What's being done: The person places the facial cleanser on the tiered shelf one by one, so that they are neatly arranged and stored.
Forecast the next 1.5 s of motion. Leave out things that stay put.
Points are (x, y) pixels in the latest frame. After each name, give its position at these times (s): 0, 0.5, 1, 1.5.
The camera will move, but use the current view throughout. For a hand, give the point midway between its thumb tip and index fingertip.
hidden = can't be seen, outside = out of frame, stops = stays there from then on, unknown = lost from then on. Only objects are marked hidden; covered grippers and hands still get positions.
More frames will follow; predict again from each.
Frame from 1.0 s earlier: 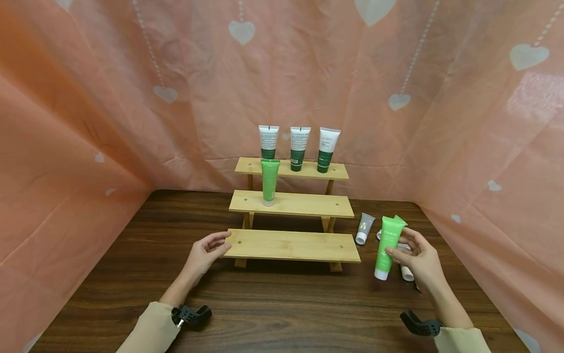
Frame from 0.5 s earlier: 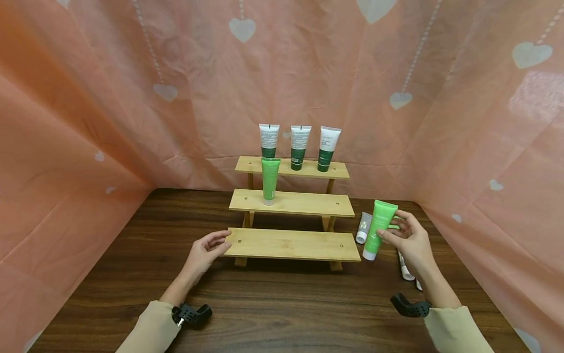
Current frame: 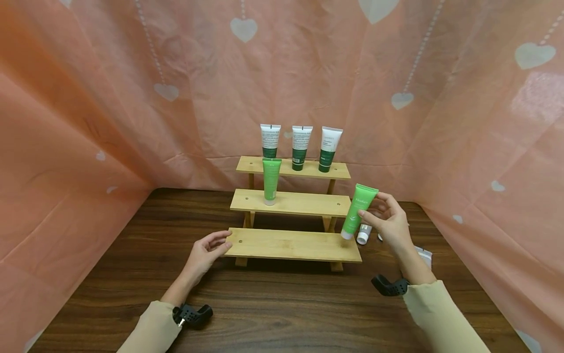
light green facial cleanser tube: (357, 211) (334, 196) (316, 186) (307, 183)
right hand: (368, 203) (345, 187) (328, 177) (318, 174)

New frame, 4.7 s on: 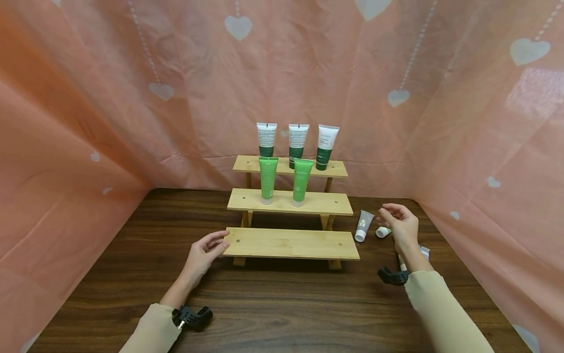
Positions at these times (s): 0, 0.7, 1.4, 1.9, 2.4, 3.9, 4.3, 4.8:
right hand: (386, 208) (395, 215) (402, 215) (407, 222) (402, 225) (394, 224) stops

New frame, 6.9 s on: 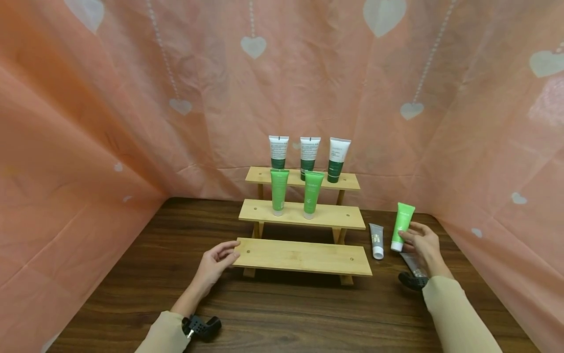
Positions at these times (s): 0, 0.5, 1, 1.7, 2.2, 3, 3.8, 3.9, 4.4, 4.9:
light green facial cleanser tube: (401, 227) (401, 219) (391, 210) (367, 201) (349, 198) (341, 197) stops
right hand: (409, 227) (409, 221) (399, 213) (376, 203) (357, 199) (349, 199) (352, 203) (355, 204) (372, 218) (398, 236)

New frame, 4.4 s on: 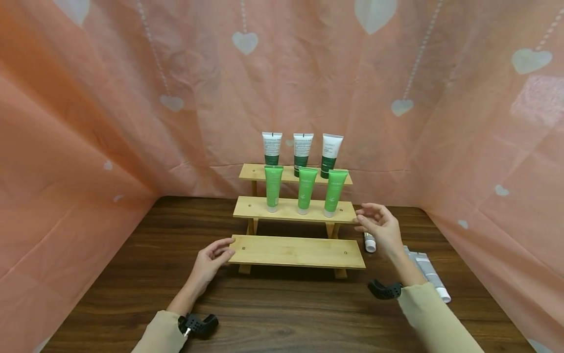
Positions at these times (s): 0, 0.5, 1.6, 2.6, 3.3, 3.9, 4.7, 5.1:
gray facial cleanser tube: (432, 277) (432, 277) (432, 277) (429, 275) (431, 275) (428, 263) (412, 246) (401, 238)
right hand: (365, 212) (390, 229) (441, 259) (433, 269) (437, 271) (433, 259) (420, 245) (409, 238)

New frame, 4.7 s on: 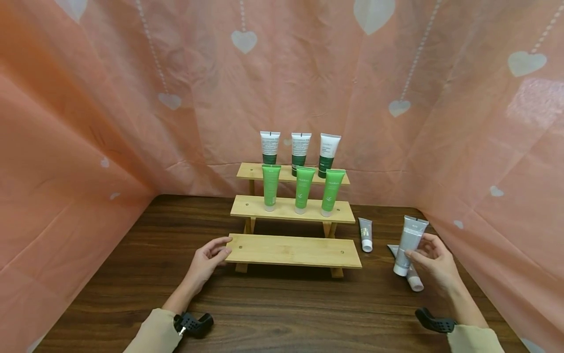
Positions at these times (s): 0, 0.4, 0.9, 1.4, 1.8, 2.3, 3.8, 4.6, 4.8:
gray facial cleanser tube: (408, 245) (397, 238) (377, 234) (352, 230) (336, 227) (308, 225) (273, 232) (264, 230) (264, 230)
right hand: (416, 245) (405, 238) (386, 231) (361, 228) (345, 224) (319, 221) (280, 229) (282, 228) (293, 228)

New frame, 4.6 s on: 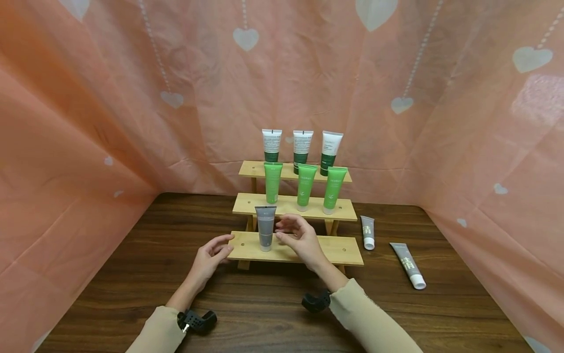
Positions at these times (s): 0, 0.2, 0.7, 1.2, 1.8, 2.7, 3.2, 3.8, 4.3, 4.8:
right hand: (284, 226) (294, 226) (320, 230) (351, 230) (391, 236) (417, 248) (422, 254) (416, 260) (409, 259) (407, 258)

